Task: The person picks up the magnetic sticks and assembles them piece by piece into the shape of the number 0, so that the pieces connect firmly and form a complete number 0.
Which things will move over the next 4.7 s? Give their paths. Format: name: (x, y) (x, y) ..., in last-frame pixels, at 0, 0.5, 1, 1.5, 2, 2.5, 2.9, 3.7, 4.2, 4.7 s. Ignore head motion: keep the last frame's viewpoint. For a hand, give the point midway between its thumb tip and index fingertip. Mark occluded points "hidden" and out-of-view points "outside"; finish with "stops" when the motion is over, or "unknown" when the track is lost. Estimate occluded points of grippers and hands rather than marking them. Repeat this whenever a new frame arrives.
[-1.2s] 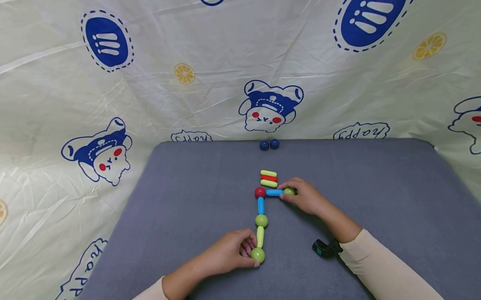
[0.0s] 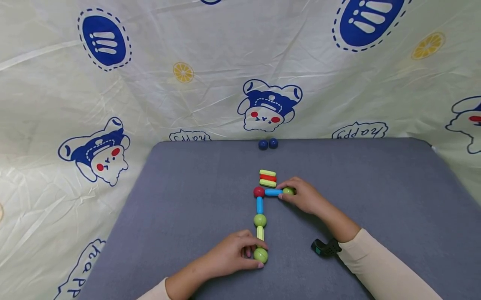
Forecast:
light green magnetic stick: (268, 183) (268, 183) (268, 183) (267, 183) (267, 183) (274, 179) (280, 195) (280, 242) (276, 252) (275, 252)
right hand: (286, 192) (286, 189) (281, 183) (278, 183) (278, 183) (284, 178) (291, 194) (289, 240) (286, 250) (284, 251)

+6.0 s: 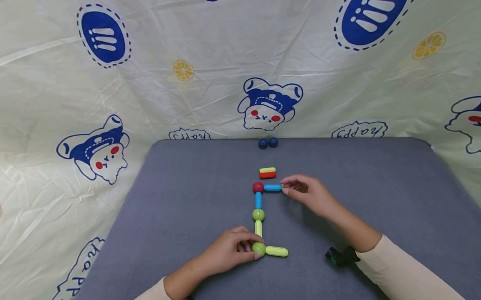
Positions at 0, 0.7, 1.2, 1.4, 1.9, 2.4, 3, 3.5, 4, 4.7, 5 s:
dark blue magnetic ball: (273, 142) (273, 142) (273, 142) (273, 142) (273, 142) (275, 145) (284, 154) (297, 166) (304, 182) (303, 215) (300, 234)
right hand: (290, 186) (288, 159) (285, 150) (283, 147) (280, 143) (280, 146) (289, 155) (301, 166) (308, 182) (305, 215) (301, 232)

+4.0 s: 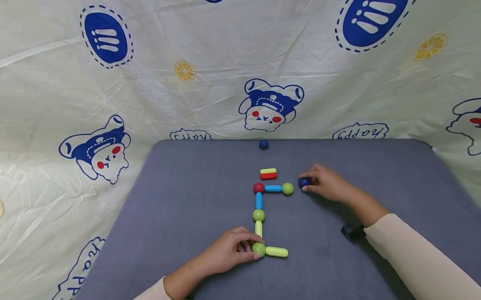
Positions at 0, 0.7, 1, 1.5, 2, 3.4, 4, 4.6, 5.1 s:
dark blue magnetic ball: (304, 182) (303, 216) (300, 235) (295, 250) stops
right hand: (309, 183) (306, 215) (301, 233) (301, 250) (299, 250) (287, 180) (281, 173) (277, 176) (278, 177)

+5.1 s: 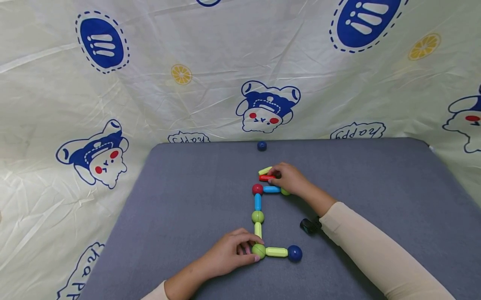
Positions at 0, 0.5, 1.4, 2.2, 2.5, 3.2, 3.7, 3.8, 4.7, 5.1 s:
red magnetic stick: (267, 178) (270, 174) (284, 185) (291, 217) (292, 226) (292, 233) stops
left hand: (270, 249) (270, 249) (270, 250) (270, 250) (270, 250) (270, 249) (270, 249) (270, 249) (292, 249) (295, 250)
right hand: (276, 178) (279, 175) (291, 188) (297, 213) (297, 221) (297, 227) stops

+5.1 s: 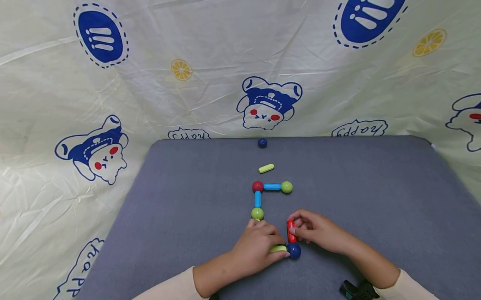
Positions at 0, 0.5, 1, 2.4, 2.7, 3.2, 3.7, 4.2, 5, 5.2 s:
dark blue magnetic ball: (262, 142) (262, 142) (262, 142) (262, 142) (262, 142) (262, 143) (274, 146) (294, 158) (302, 193) (298, 202)
right hand: (297, 223) (297, 223) (298, 211) (279, 147) (274, 144) (269, 143) (280, 146) (298, 158) (308, 191) (305, 199)

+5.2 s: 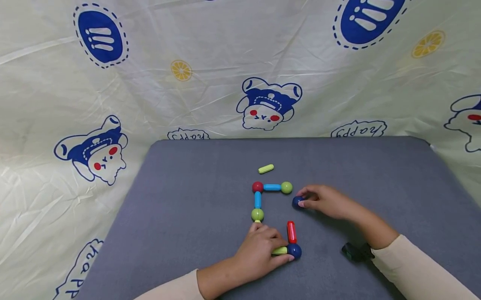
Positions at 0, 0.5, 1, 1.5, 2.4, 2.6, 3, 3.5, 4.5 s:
dark blue magnetic ball: (298, 203) (292, 215) stops
light green magnetic stick: (266, 168) (266, 168) (266, 168) (266, 168) (266, 168) (266, 168) (268, 168) (268, 168) (278, 178)
left hand: (298, 252) (299, 251) (299, 251) (297, 249) (267, 181) (268, 174) (275, 167) (276, 169) (287, 178)
right hand: (304, 199) (300, 210) stops

